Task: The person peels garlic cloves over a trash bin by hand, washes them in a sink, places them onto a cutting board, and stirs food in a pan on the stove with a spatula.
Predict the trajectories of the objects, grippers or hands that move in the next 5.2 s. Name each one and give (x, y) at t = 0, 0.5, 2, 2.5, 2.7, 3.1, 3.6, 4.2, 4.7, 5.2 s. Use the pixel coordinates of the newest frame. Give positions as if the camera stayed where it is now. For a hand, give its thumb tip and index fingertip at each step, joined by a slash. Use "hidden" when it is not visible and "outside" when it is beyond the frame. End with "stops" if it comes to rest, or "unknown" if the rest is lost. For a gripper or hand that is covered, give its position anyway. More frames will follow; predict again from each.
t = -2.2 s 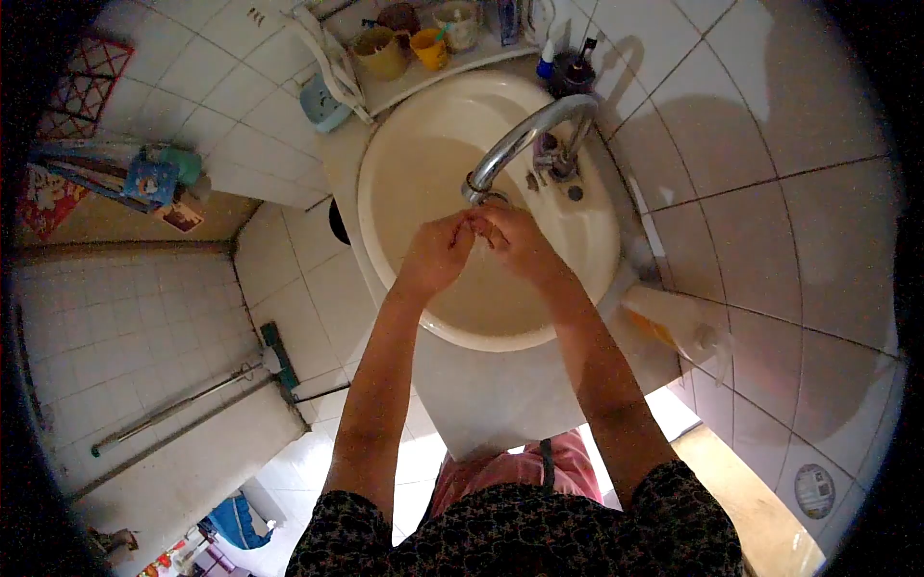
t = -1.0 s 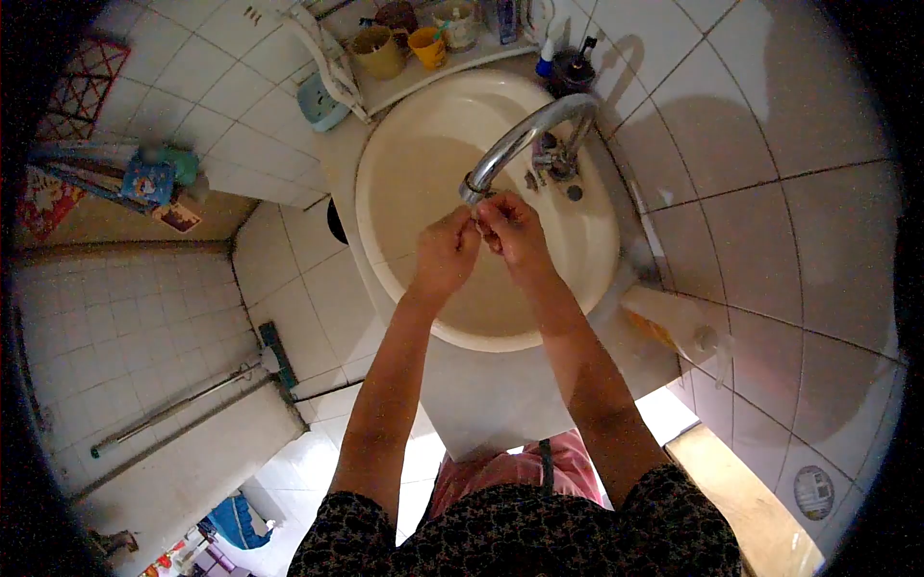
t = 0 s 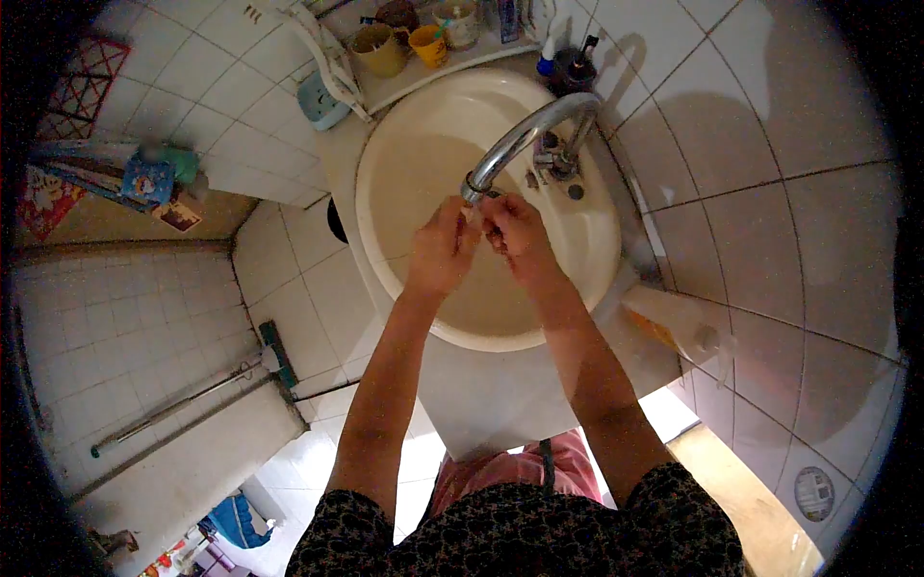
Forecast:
peeled garlic cloves: (478, 221) (479, 224) (496, 235) (481, 223) (485, 234) (478, 223) (490, 231) (506, 235) (466, 217) (479, 219)
left hand: (472, 223)/(465, 217) (467, 218)/(468, 218) (453, 216)/(451, 192) (467, 214)/(476, 210) (481, 220)/(484, 219) (459, 209)/(458, 205) (477, 220)/(477, 210) (444, 212)/(447, 209) (466, 207)/(467, 191) (468, 218)/(468, 217)
right hand: (485, 199)/(485, 212) (486, 199)/(482, 217) (496, 204)/(485, 194) (492, 198)/(476, 196) (502, 180)/(477, 205) (476, 205)/(473, 196) (515, 185)/(484, 191) (499, 202)/(487, 209) (469, 223)/(476, 222) (490, 206)/(478, 203)

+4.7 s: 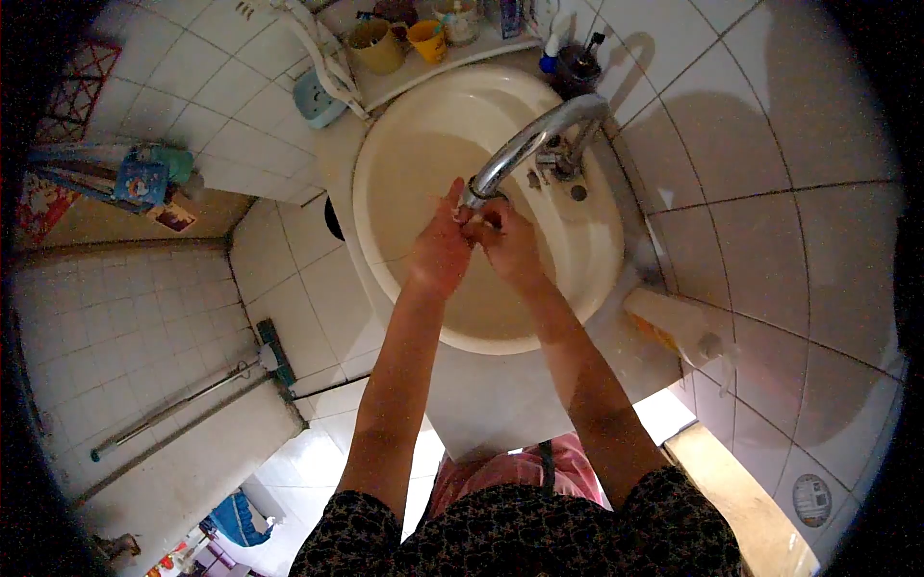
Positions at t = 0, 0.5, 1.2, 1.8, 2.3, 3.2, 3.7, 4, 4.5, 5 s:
peeled garlic cloves: (468, 218) (481, 221) (480, 225) (466, 225) (480, 230) (473, 230) (488, 230) (490, 231) (473, 229) (469, 227)
left hand: (468, 209)/(469, 192) (470, 220)/(469, 219) (475, 224)/(467, 225) (459, 218)/(455, 212) (467, 224)/(467, 220) (469, 224)/(459, 226) (480, 224)/(480, 220) (473, 226)/(473, 219) (446, 207)/(474, 196) (454, 211)/(474, 198)
right hand: (470, 224)/(477, 223) (492, 207)/(480, 203) (486, 204)/(474, 206) (484, 214)/(478, 229) (488, 210)/(483, 222) (473, 222)/(464, 233) (496, 211)/(479, 224) (499, 211)/(472, 211) (480, 211)/(474, 207) (506, 194)/(504, 177)

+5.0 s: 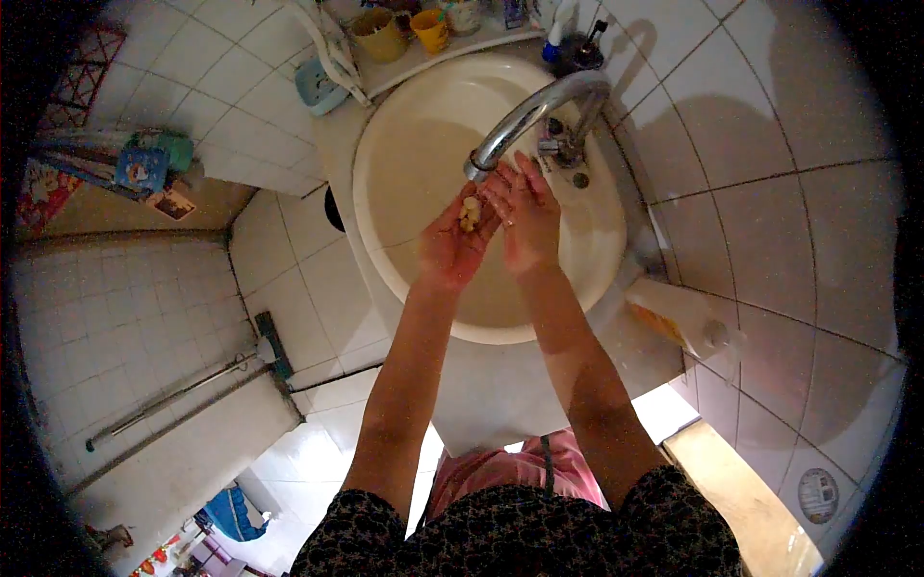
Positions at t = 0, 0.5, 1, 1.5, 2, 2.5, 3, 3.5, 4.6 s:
peeled garlic cloves: (469, 213) (464, 218) (476, 228) (475, 222) (475, 217) (473, 228) (472, 240) (472, 213) (474, 251)
left hand: (453, 197)/(474, 184) (463, 215)/(473, 190) (477, 216)/(473, 194) (436, 206)/(443, 220) (453, 199)/(479, 189) (441, 196)/(470, 169) (453, 192)/(482, 176) (453, 194)/(472, 179) (445, 235)/(470, 215)
right hand: (507, 179)/(505, 161) (497, 190)/(495, 180) (497, 189)/(496, 187) (479, 188)/(467, 193) (490, 177)/(474, 157) (442, 215)/(449, 181) (472, 173)/(481, 155) (525, 162)/(508, 158) (547, 222)/(553, 201)

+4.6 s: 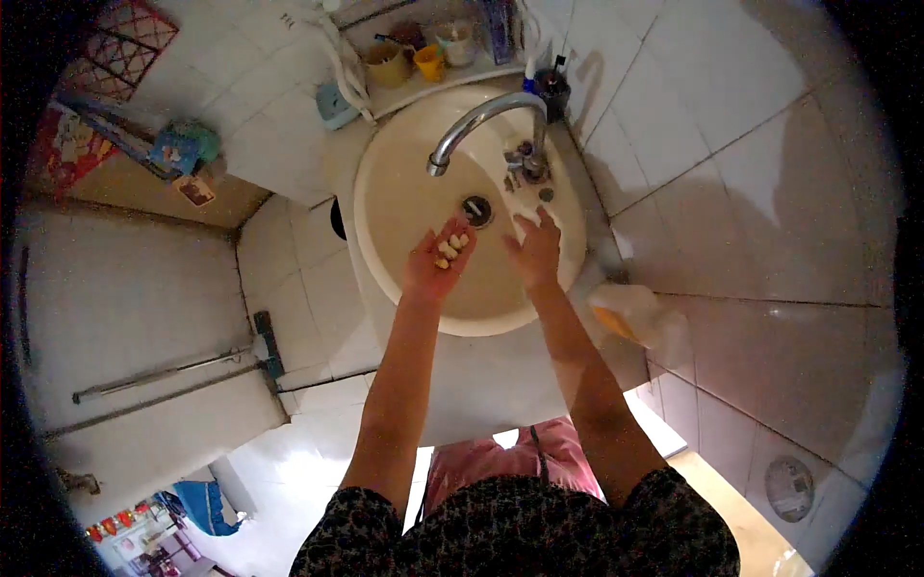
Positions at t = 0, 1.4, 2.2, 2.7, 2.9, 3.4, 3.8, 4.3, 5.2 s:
peeled garlic cloves: (450, 250) (685, 525) (781, 513) (835, 433) (858, 391) (872, 312) (871, 240) (857, 148) (833, 80)
left hand: (427, 233)/(449, 218) (698, 499)/(714, 501) (792, 505)/(787, 510) (840, 431)/(838, 429) (861, 390)/(859, 385) (874, 312)/(872, 308) (872, 238)/(870, 236) (859, 146)/(856, 145) (834, 78)/(833, 79)
right hand: (515, 226)/(521, 207) (670, 545)/(678, 542) (786, 513)/(780, 511) (835, 437)/(834, 431) (858, 399)/(858, 393) (872, 318)/(872, 314) (872, 246)/(871, 243) (859, 151)/(857, 151) (832, 80)/(830, 79)

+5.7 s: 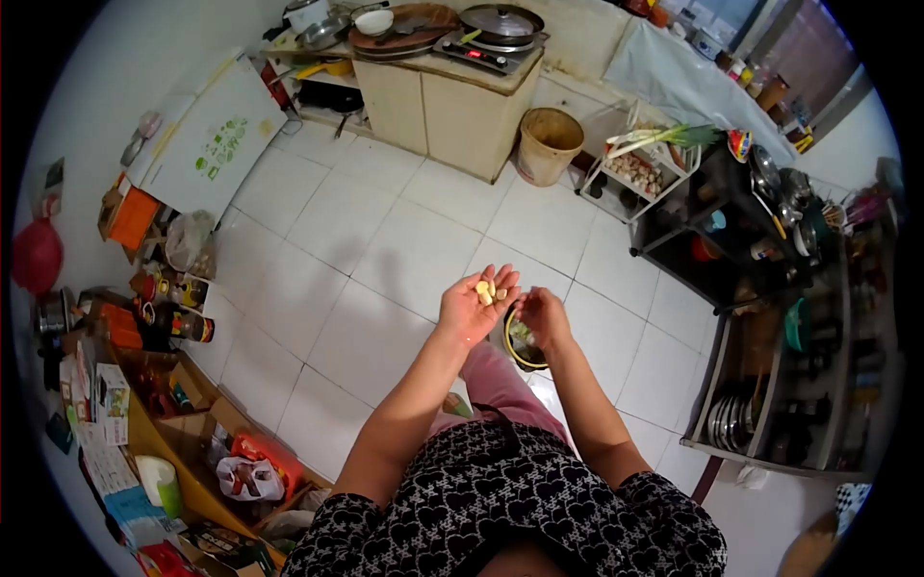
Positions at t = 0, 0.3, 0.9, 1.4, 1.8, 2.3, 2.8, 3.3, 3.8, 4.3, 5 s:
peeled garlic cloves: (488, 291) (437, 204) (376, 117) (347, 79) (333, 59) (343, 45) hidden hidden hidden (374, 27) (375, 32)
white bowl: (374, 22) (374, 22) (374, 22) (374, 22) (374, 22) (372, 21) (373, 25) (387, 11) (404, 5) stops
cleaver with dark handle: (424, 35) (424, 35) (424, 35) (424, 35) (424, 35) (424, 35) (424, 35) (424, 35) (424, 35) (424, 35) (407, 25)
left hand: (479, 275)/(491, 269) (426, 185)/(443, 177) (313, 143)/(319, 137) (310, 88)/(316, 85) (330, 49)/(336, 48) (344, 35)/(349, 36) (351, 34)/(355, 37) (362, 26)/(365, 28) (372, 31)/(380, 27) (367, 25)/(372, 17) (372, 25)/(375, 24)
right hand: (534, 289)/(527, 295) (531, 234)/(529, 237) (430, 142)/(427, 147) (366, 90)/(364, 94) (370, 36)/(371, 43) (370, 26)/(379, 28) (372, 30)/(378, 32) (387, 15)/(391, 18) (403, 9)/(408, 11) (403, 23)/(412, 24) (391, 32)/(397, 30)

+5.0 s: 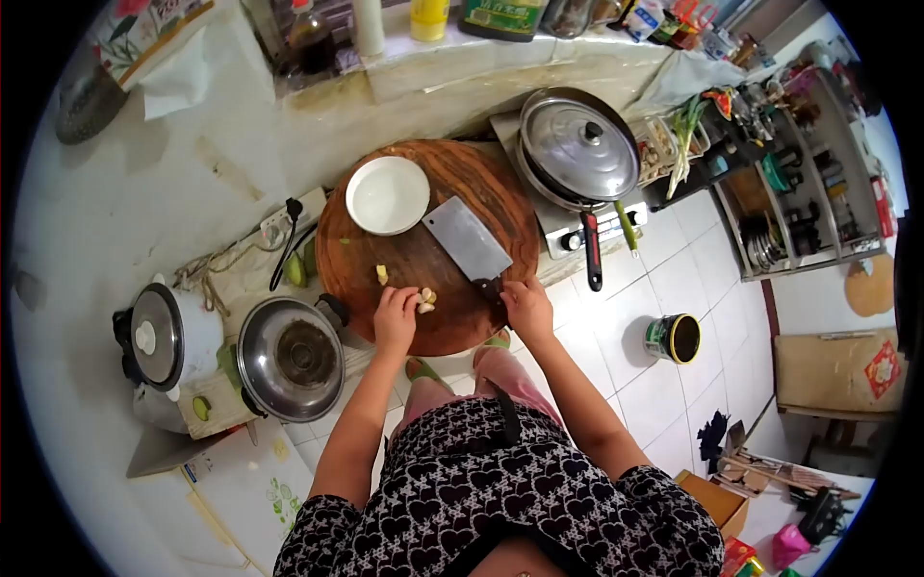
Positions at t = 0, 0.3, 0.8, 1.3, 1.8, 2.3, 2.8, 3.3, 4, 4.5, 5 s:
cleaver with dark handle: (471, 244) (495, 223) stops
steel pan lid with black knob: (580, 144) (580, 144) (589, 148) (585, 149) (592, 120) (450, 95) (429, 85) stops
metal spatula with green handle: (624, 221) (624, 221) (628, 214) (621, 215) (620, 214) (615, 183) (674, 202) (640, 197) (632, 149) (609, 162) (672, 214)
left hand: (416, 298)/(413, 289) (458, 251)/(454, 251) (607, 134)/(604, 118) (603, 144)/(601, 123) (604, 134)/(599, 116) (476, 122)/(461, 112) (462, 108)/(429, 95) (574, 218)/(567, 228) (603, 231)/(602, 244) stops
right hand: (505, 295)/(510, 284) (596, 232)/(600, 228) (624, 226)/(633, 210) (619, 223)/(625, 208) (617, 222)/(623, 209) (622, 222)/(632, 200) (696, 238)/(692, 216) (661, 232)/(655, 212) (645, 169)/(639, 161) (624, 195)/(620, 173) (701, 242)/(690, 226)

